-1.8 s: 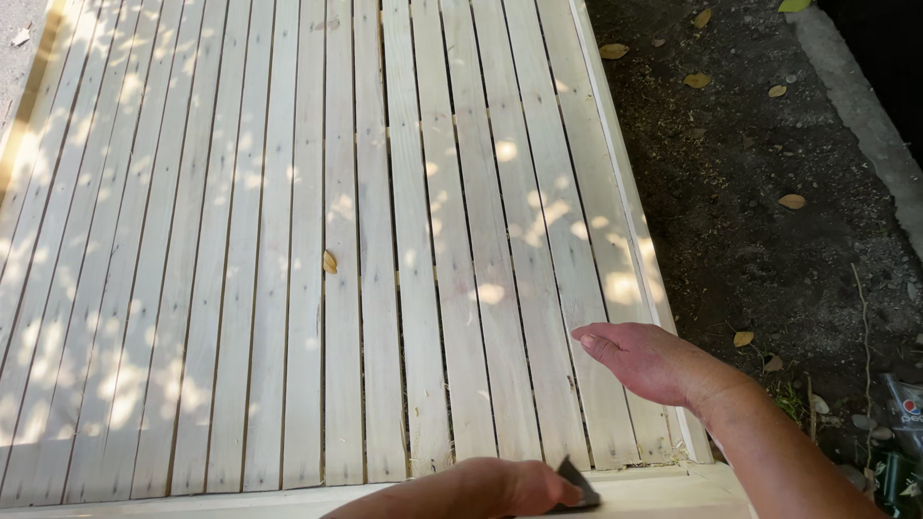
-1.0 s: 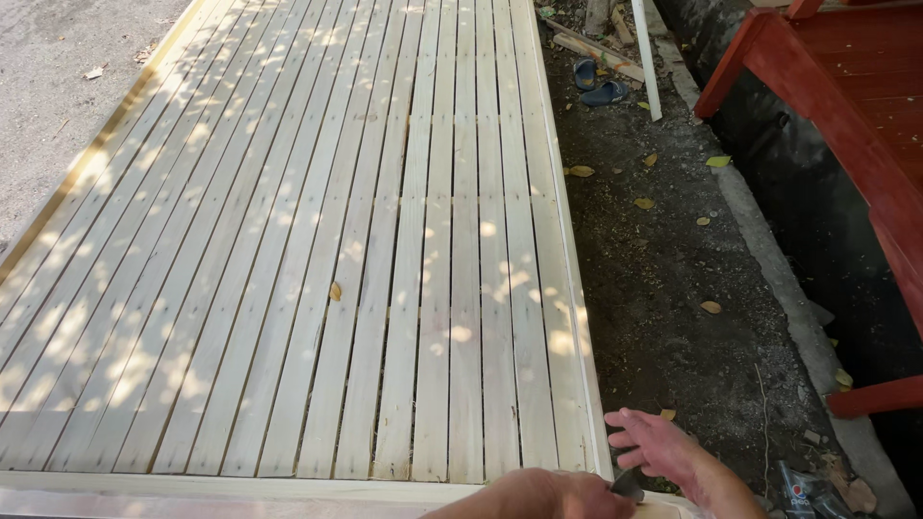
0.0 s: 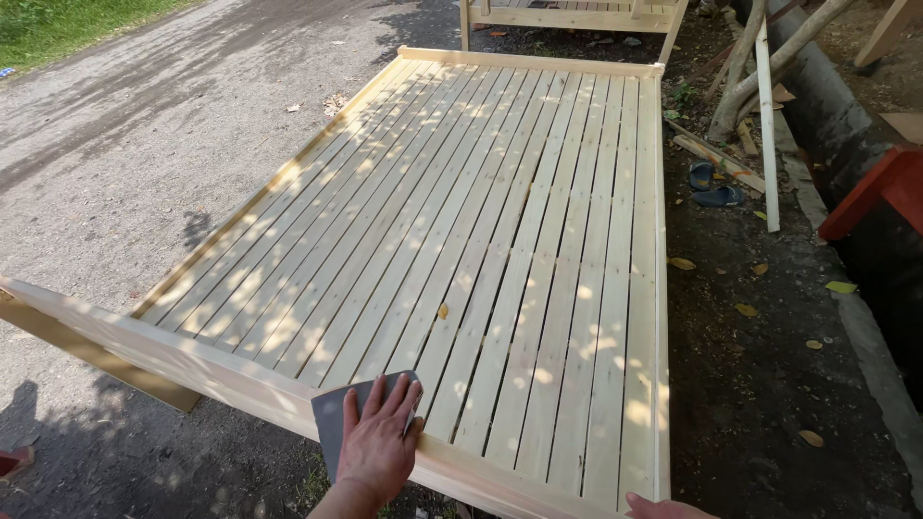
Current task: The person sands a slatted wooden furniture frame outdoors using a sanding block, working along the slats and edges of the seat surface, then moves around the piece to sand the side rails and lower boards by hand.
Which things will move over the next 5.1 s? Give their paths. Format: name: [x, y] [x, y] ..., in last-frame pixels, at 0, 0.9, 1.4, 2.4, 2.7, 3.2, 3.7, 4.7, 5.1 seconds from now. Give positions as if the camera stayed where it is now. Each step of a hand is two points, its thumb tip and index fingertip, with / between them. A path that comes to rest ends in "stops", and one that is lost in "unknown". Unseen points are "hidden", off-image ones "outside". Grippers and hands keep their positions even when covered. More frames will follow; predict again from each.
dark gray sandpaper sheet: [350, 417] [334, 399] [275, 383] [187, 369] [140, 354] [135, 348] [117, 346] [112, 334] [85, 324]
left hand: [419, 420]/[415, 384] [393, 396]/[387, 361] [333, 379]/[331, 344] [246, 339]/[233, 320] [187, 318]/[182, 305] [181, 325]/[175, 312] [160, 317]/[151, 306] [107, 320]/[88, 318] [77, 311]/[100, 302]
right hand: [609, 479]/[611, 513] [415, 382]/[406, 410] [358, 329]/[357, 354] [277, 328]/[280, 344] [233, 319]/[253, 315] [186, 306]/[205, 295] [163, 312]/[177, 300] [111, 276]/[118, 307] [85, 296]/[111, 295]

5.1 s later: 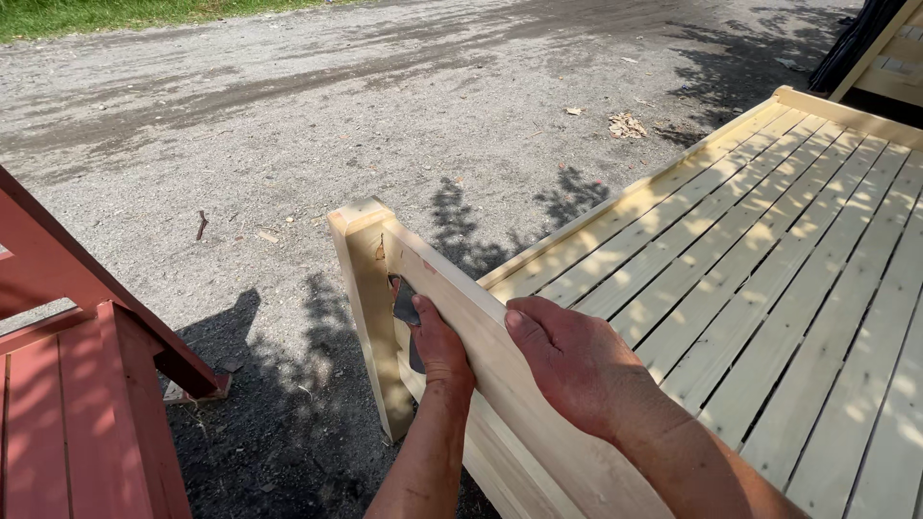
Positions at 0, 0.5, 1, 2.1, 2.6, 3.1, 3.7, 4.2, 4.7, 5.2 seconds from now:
dark gray sandpaper sheet: [408, 311] [449, 363] [431, 361] [416, 339] [419, 357] [389, 394] [427, 431] [444, 439] [496, 496] [475, 476]
left hand: [417, 294]/[429, 284] [491, 352]/[453, 320] [438, 344]/[416, 329] [425, 333]/[414, 317] [430, 366]/[407, 341] [403, 401]/[374, 389] [487, 448]/[483, 409] [505, 476]/[510, 432] outside/[565, 502] [534, 518]/[541, 462]
right hand: [512, 317]/[515, 318] [552, 348]/[569, 323] [562, 346]/[588, 332] [556, 329]/[558, 314] [471, 408]/[456, 360] [446, 450]/[424, 416] [464, 444]/[453, 424] [481, 460]/[472, 438] [562, 493]/[541, 470] [607, 510]/[569, 487]

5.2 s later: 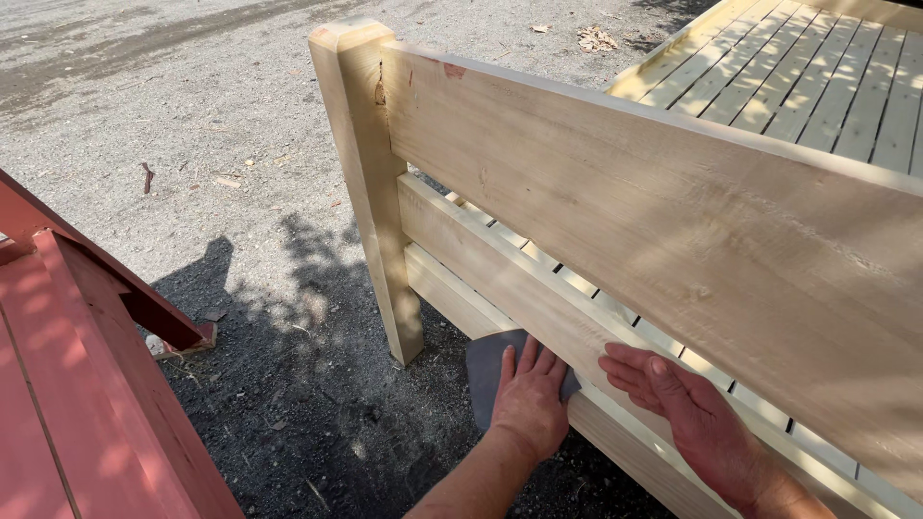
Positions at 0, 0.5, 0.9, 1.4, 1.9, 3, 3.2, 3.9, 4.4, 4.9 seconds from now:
dark gray sandpaper sheet: [499, 371] [442, 331] [465, 304] [442, 316] [431, 318] [464, 333] [434, 314] [442, 312] [426, 284] [440, 281]
left hand: [566, 399]/[566, 347] [506, 330]/[494, 290] [478, 302]/[442, 294] [450, 313]/[435, 302] [441, 310]/[461, 306] [474, 330]/[457, 318] [442, 306]/[447, 303] [452, 308]/[449, 298] [441, 280]/[426, 269] [454, 277]/[421, 262]
right hand: [657, 356]/[607, 351] [632, 361]/[594, 358] [575, 353]/[548, 348] [524, 332]/[501, 328] [518, 333]/[498, 324] [539, 365]/[522, 332] [540, 363]/[523, 332] [537, 359]/[520, 330] [533, 366]/[523, 331] [521, 359]/[512, 317]

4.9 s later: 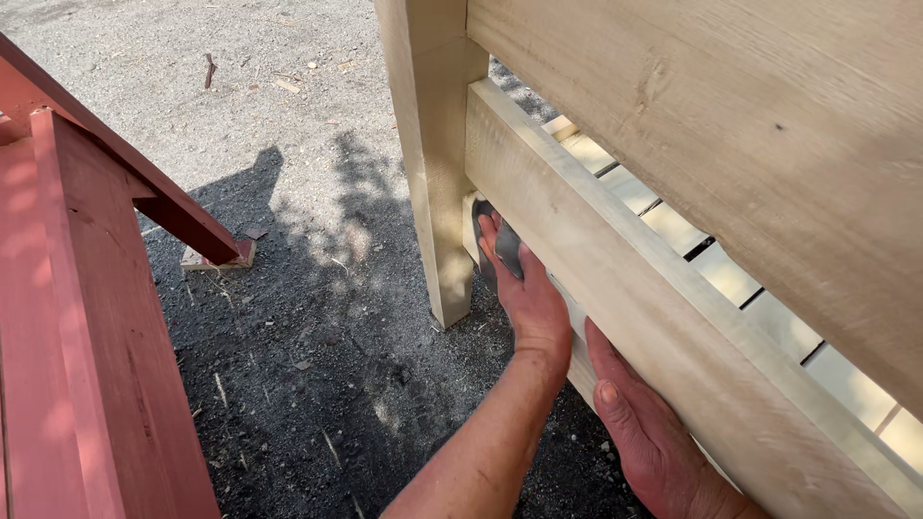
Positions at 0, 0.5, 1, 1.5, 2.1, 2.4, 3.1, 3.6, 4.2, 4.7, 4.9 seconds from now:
dark gray sandpaper sheet: [505, 245] [496, 285] [508, 315] [520, 325] [555, 376] [526, 324] [579, 404] [588, 389] [556, 349] [540, 339] [558, 352]
left hand: [524, 244]/[483, 215] [508, 282]/[525, 273] [521, 310]/[546, 312] [533, 331]/[557, 327] [567, 372]/[602, 366] [532, 317]/[545, 311] [583, 369]/[617, 372] [594, 368]/[620, 372] [564, 330]/[590, 335] [546, 323]/[585, 330] [574, 352]/[606, 357]
right hand: [604, 388]/[598, 318] [599, 388]/[592, 323] [601, 390]/[593, 327] [602, 382]/[589, 324] [604, 385]/[590, 328] [605, 388]/[586, 330] [613, 387]/[596, 334] [681, 442]/[672, 385] [722, 485]/[707, 426] [725, 498]/[702, 436] [722, 499]/[697, 435]

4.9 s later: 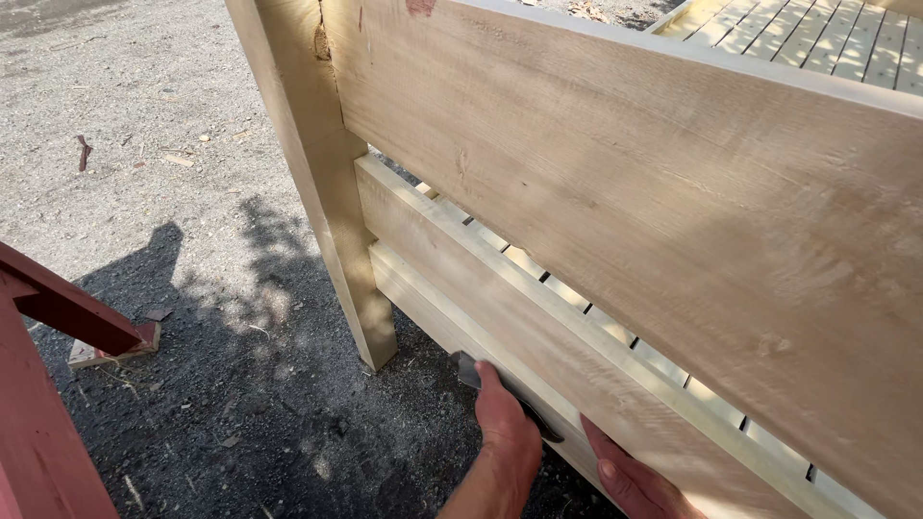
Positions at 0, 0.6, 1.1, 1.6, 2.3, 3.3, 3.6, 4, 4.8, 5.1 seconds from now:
dark gray sandpaper sheet: [470, 372] [485, 402] [491, 398] [467, 387] [479, 399] [434, 331] [421, 317] [405, 312] [543, 444] [521, 405]
left hand: [481, 369]/[511, 368] [488, 396]/[521, 387] [497, 389]/[529, 383] [475, 379]/[507, 373] [480, 389]/[513, 375] [443, 327]/[429, 327] [431, 315]/[414, 309] [419, 305]/[434, 308] [541, 413]/[573, 401] [478, 370]/[509, 363]
right hand: [604, 458]/[584, 414] [601, 461]/[585, 416] [586, 454]/[575, 404] [576, 440]/[564, 390] [572, 442]/[557, 389] [567, 448]/[558, 391] [558, 436]/[556, 381] [579, 445]/[577, 392] [656, 492]/[658, 448] outside/[704, 502]

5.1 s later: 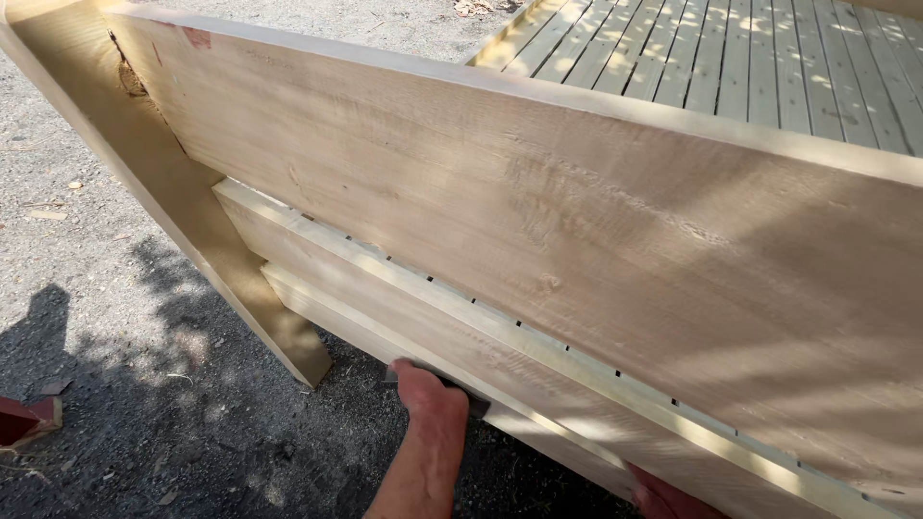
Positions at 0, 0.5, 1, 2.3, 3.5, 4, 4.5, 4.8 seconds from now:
dark gray sandpaper sheet: [450, 386] [465, 408] [486, 407] [548, 441] [543, 458] [534, 451] [583, 478] [573, 480]
left hand: [402, 364]/[434, 351] [424, 383]/[452, 374] [432, 370]/[455, 363] [562, 432]/[506, 419] outside/[606, 441] [554, 493]/[596, 435] outside/[648, 468] outside/[630, 452]
right hand: [612, 465]/[613, 429] outside/[603, 472] [607, 483]/[599, 456] [675, 499]/[654, 482] outside outside outside outside

